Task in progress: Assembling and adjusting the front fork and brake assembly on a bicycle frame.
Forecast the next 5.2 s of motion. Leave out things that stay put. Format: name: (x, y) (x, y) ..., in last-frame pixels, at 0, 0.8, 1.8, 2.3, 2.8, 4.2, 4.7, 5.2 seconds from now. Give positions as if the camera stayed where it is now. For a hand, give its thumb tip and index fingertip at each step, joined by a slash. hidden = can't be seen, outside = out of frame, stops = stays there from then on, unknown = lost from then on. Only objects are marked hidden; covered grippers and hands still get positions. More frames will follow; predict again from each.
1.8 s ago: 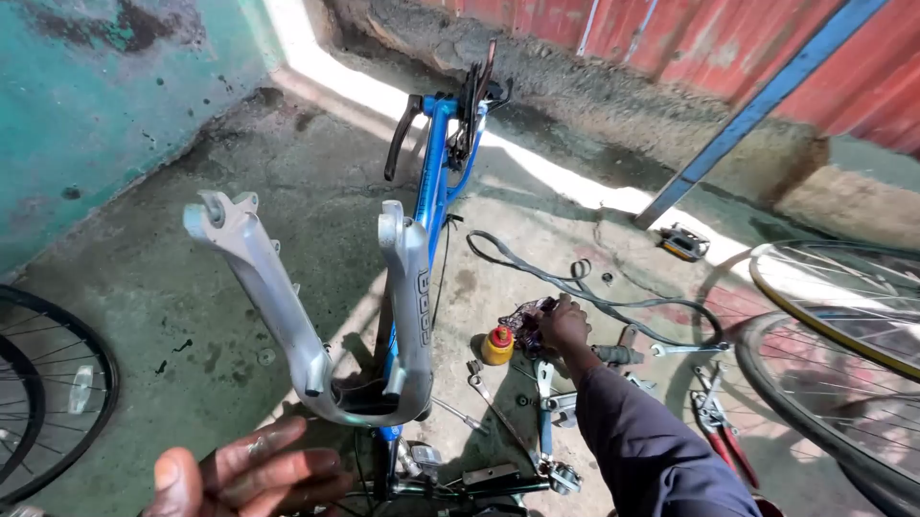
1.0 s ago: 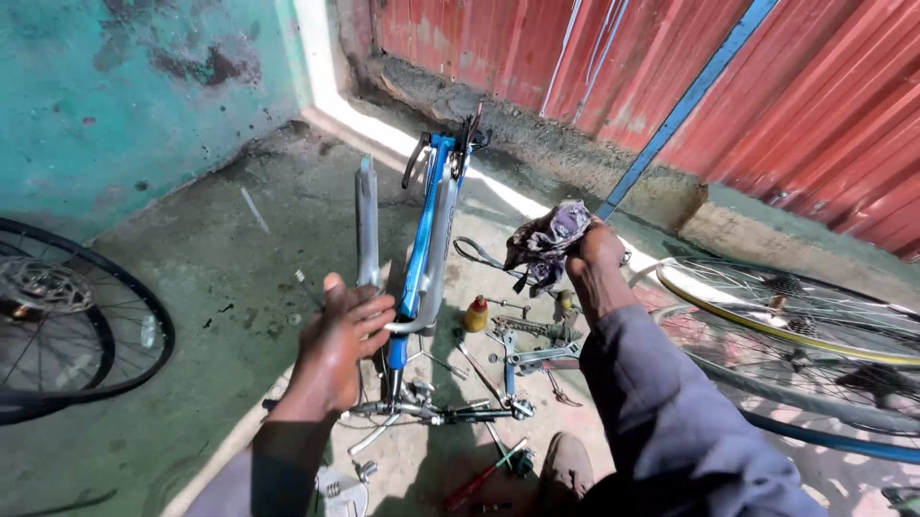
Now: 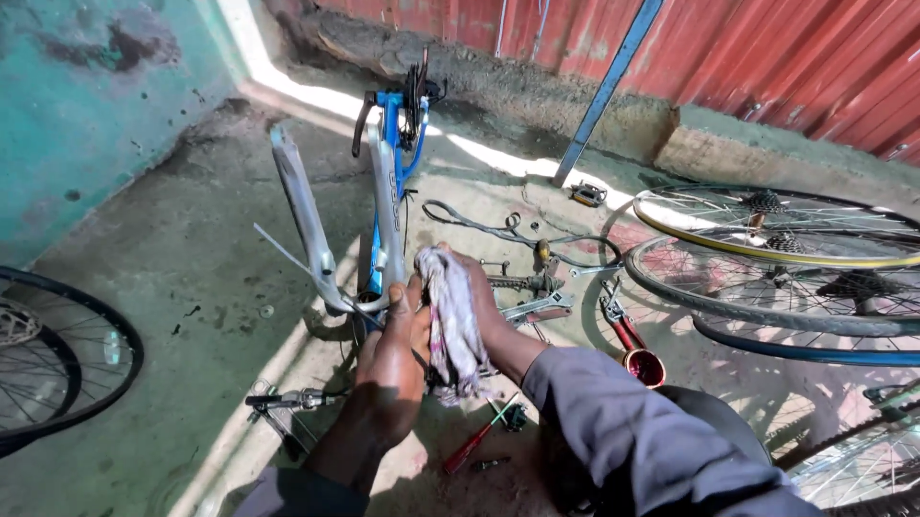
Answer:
purple patterned rag: (450, 323) (392, 292) (571, 368) (515, 377) stops
black brake cable: (302, 266) (299, 264) (285, 280) (340, 266) (346, 271) (362, 307) (361, 311) (364, 318)
left hand: (388, 290)/(426, 273) (317, 274)/(354, 283) (308, 272)/(331, 285) (357, 263)/(360, 266) (329, 264)/(364, 261) (349, 267)/(365, 311) (339, 268)/(357, 317) (342, 268)/(352, 318)
right hand: (441, 250)/(437, 283) (386, 317)/(353, 304) (542, 303)/(542, 288) (506, 399)/(515, 411) (519, 374)/(527, 375) (372, 299)/(373, 283) (364, 316)/(370, 308) (364, 318)/(375, 321)

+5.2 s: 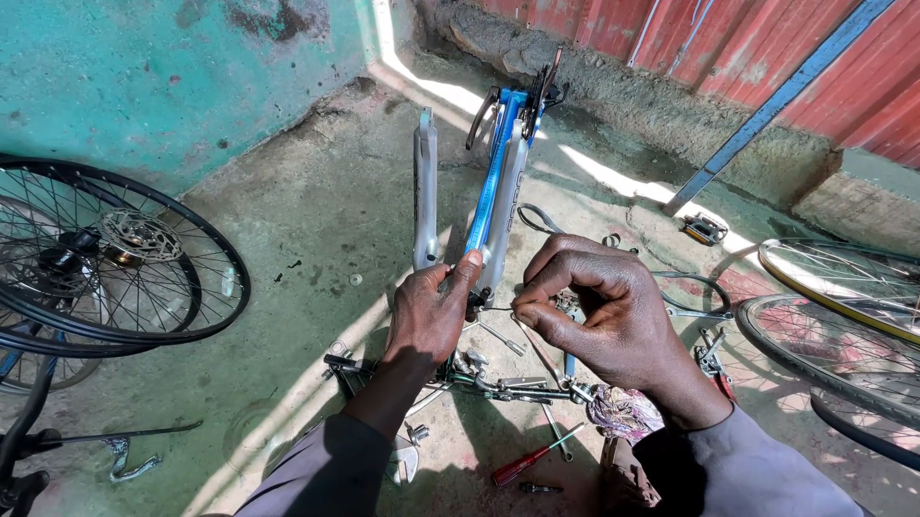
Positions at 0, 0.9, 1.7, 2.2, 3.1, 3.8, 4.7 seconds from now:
purple patterned rag: (625, 412) (625, 412) (651, 422) (617, 326) (475, 302) (629, 244) (603, 413)
disc brake caliper: (476, 302) (485, 306) (492, 301) (486, 272) hidden hidden (480, 275)
black brake cable: (496, 307) (506, 302) (514, 266) (519, 247) hidden hidden (495, 282)
left hand: (473, 254)/(466, 304) (491, 262)/(483, 312) (497, 260)/(488, 309) (482, 237)/(482, 287) (451, 246)/(459, 286) (449, 263)/(448, 306) (462, 238)/(481, 275)
right hand: (517, 309)/(525, 314) (527, 287)/(536, 287) (604, 428)/(635, 414) (646, 300)/(644, 316) (476, 301)/(469, 244) (634, 254)/(629, 242) (498, 281)/(494, 270)

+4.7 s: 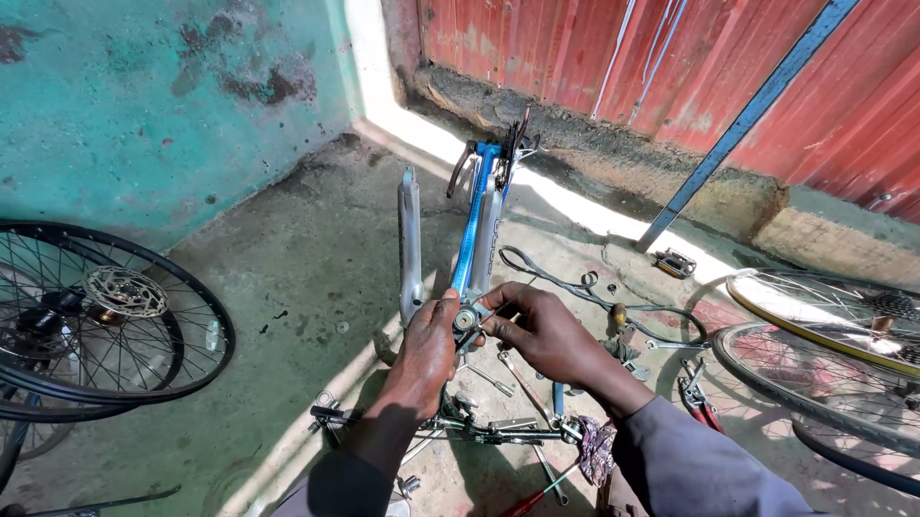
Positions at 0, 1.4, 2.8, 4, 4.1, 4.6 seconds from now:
disc brake caliper: (467, 320) (476, 267) (470, 296) (454, 296) (448, 295) (479, 313)
black brake cable: (482, 326) (455, 273) (444, 305) hidden hidden hidden
left hand: (449, 287)/(469, 320) (462, 283)/(471, 287) (463, 302)/(463, 277) (480, 306)/(470, 294) (468, 303)/(463, 284) (497, 320)/(504, 319)
right hand: (485, 326)/(480, 314) (493, 284)/(498, 271) (469, 337)/(470, 261) (461, 340)/(480, 247) (477, 316)/(491, 252) (488, 278)/(471, 303)

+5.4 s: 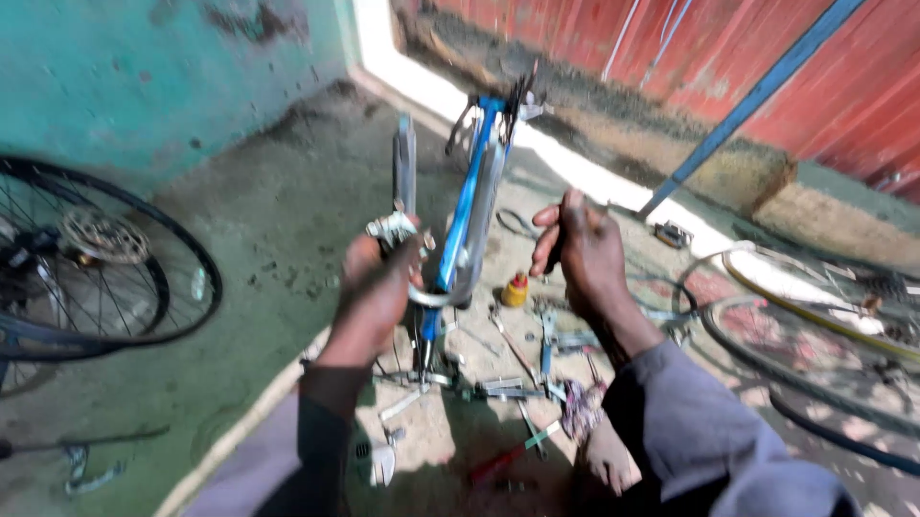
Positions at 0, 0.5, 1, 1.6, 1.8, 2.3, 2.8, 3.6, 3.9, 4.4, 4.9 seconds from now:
purple patterned rag: (581, 408) (581, 408) (581, 408) (641, 367) (649, 366) (631, 335) (417, 349) hidden hidden hidden hidden
disc brake caliper: (392, 233) (399, 213) (400, 218) (400, 210) (397, 209) (385, 210) (364, 213) (330, 217) (383, 230) (344, 215) (345, 222)
black brake cable: hidden (391, 360) (401, 344) (413, 324) (417, 314) (381, 329) (347, 344) (358, 315) (380, 362) hidden hidden
left hand: (418, 235)/(426, 242) (424, 222)/(419, 217) (426, 228)/(422, 215) (425, 220)/(419, 206) (422, 223)/(417, 206) (414, 218)/(409, 226) (346, 247)/(347, 271) (353, 221)/(354, 213) (411, 236)/(406, 231) (378, 227)/(370, 213) (373, 229)/(363, 217)
right hand: (573, 190)/(537, 221) (555, 317)/(542, 316) (568, 375)/(569, 378) (626, 389)/(623, 402) (616, 400)/(665, 395) (648, 371)/(688, 381) (523, 393)/(531, 365) (493, 460)/(498, 464) (519, 375)/(523, 377) (508, 379)/(505, 370) (505, 350)/(510, 341)

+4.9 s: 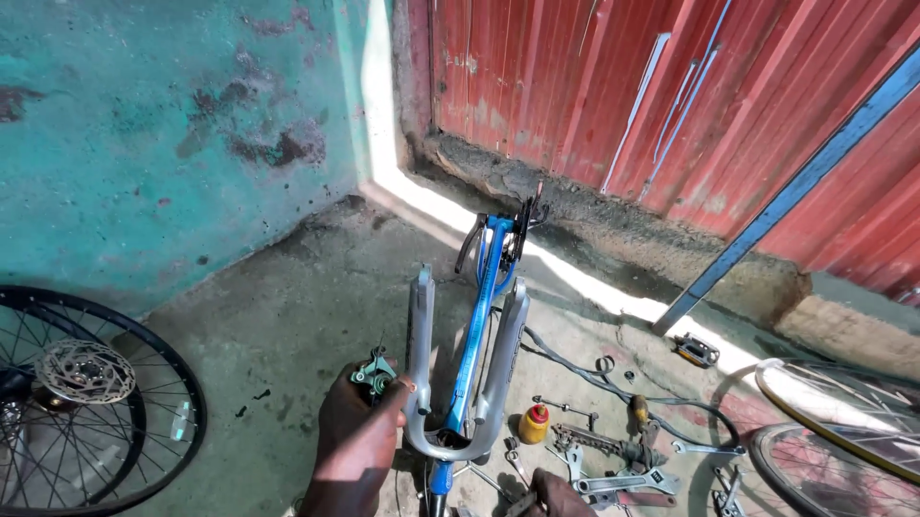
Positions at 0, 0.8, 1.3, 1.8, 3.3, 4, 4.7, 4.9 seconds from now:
blue bicycle frame with silver fork: (474, 330) (474, 330) (474, 330) (474, 330) (474, 330) (474, 330) (487, 340) (489, 343)
disc brake caliper: (375, 378) (429, 408) (446, 396) (457, 406) (500, 406) (552, 355) (527, 348) (527, 345)
black brake cable: hidden hidden hidden hidden (545, 367) (513, 434) (500, 422) (506, 418)
left hand: (406, 386)/(393, 369) (457, 419)/(449, 395) (472, 408)/(452, 383) (487, 410)/(473, 393) (469, 374)/(492, 373) (448, 278)/(400, 265) (451, 272)/(449, 307) (450, 270)/(451, 303)
right hand: (539, 493)/(544, 481) (497, 449)/(498, 429) (466, 442)/(476, 411) (483, 448)/(483, 416) (531, 383)/(501, 399) (540, 328)/(547, 349) (551, 301)/(537, 329) (550, 303)/(540, 327)

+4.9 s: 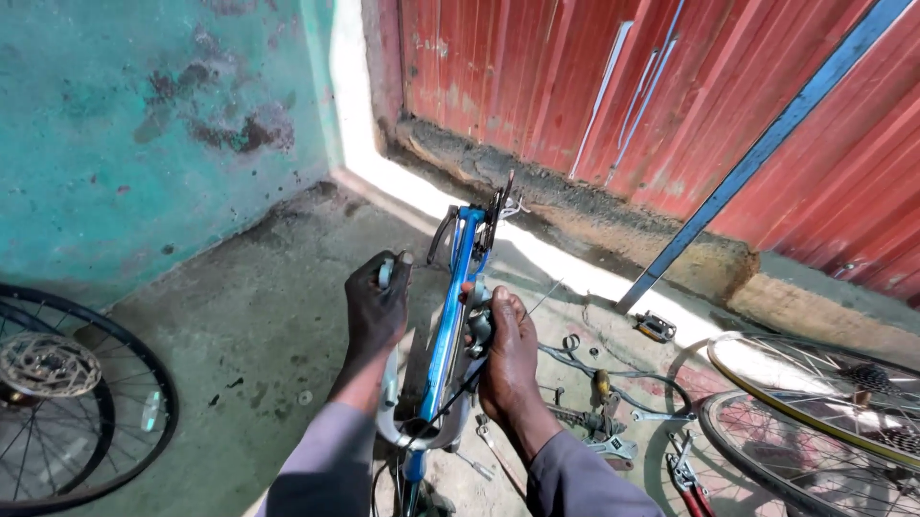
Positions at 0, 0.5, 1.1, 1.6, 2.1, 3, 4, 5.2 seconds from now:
blue bicycle frame with silver fork: (448, 323) (439, 323) (435, 276) (436, 283) (370, 310) (379, 368) (380, 360) (398, 370)
disc brake caliper: (479, 325) (491, 332) (495, 333) (568, 353) (571, 333) (613, 320) (578, 270) (650, 413)
black brake cable: (457, 395) (457, 405) hidden hidden (529, 427) (595, 400) (570, 355) (633, 495)
left hand: (406, 252)/(406, 285) (364, 283)/(390, 293) (456, 309)/(464, 316) (454, 325)/(455, 329) (416, 322)/(403, 326) (413, 359)/(396, 368) (407, 341)/(388, 368) (494, 347)/(476, 345)
right hand: (501, 284)/(492, 307) (518, 297)/(502, 313) (531, 302)/(498, 314) (603, 314)/(563, 303) (605, 282)/(569, 276) (630, 269)/(592, 286) (579, 222)/(564, 244) (683, 352)/(657, 383)

